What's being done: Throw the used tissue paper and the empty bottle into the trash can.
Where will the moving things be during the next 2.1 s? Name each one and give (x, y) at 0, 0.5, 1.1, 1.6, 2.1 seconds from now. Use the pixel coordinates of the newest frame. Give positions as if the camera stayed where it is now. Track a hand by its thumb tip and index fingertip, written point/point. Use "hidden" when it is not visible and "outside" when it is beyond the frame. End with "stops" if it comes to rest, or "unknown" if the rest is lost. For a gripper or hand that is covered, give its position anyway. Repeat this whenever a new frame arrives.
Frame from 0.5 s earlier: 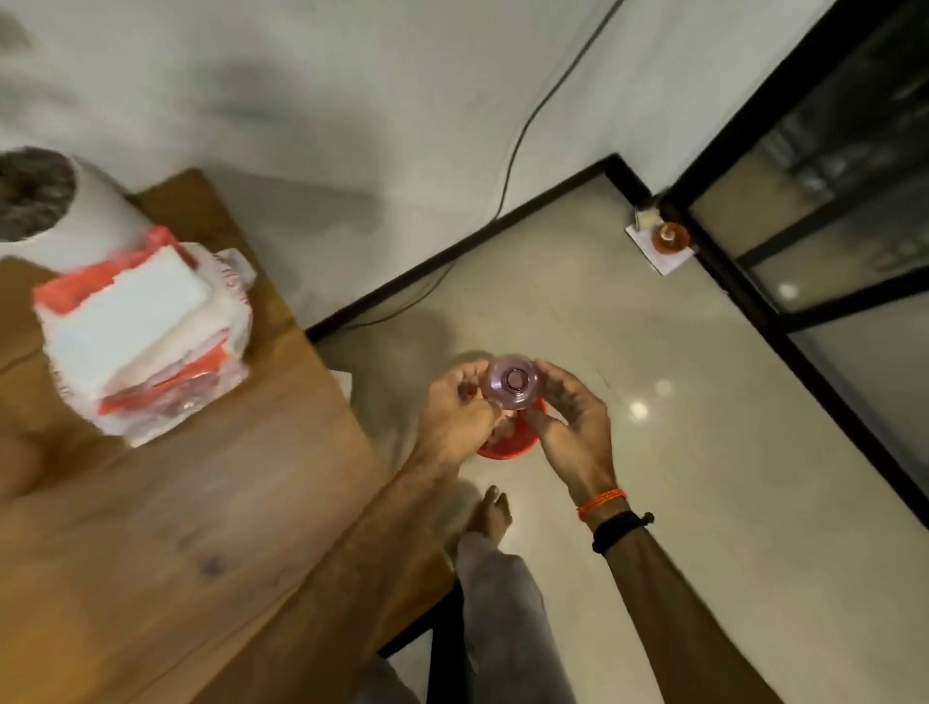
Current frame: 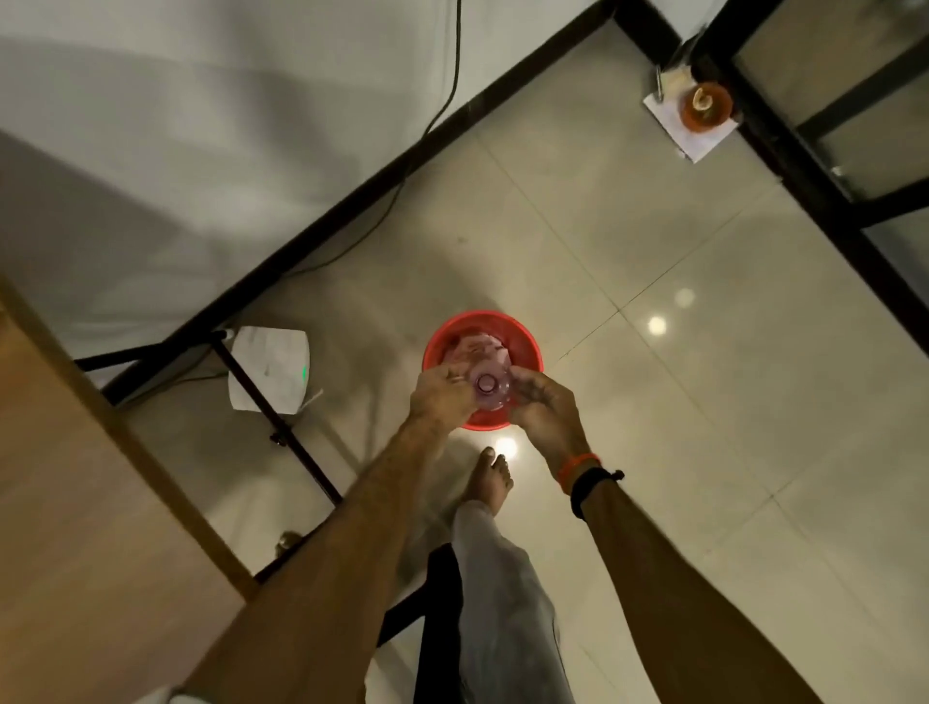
empty clear pinkish bottle without cap: (491, 385) (458, 377) hidden hidden hidden
left hand: (478, 402)/(485, 384) (436, 395)/(434, 371) outside outside outside
right hand: (512, 421)/(505, 375) (508, 402)/(510, 353) outside outside outside

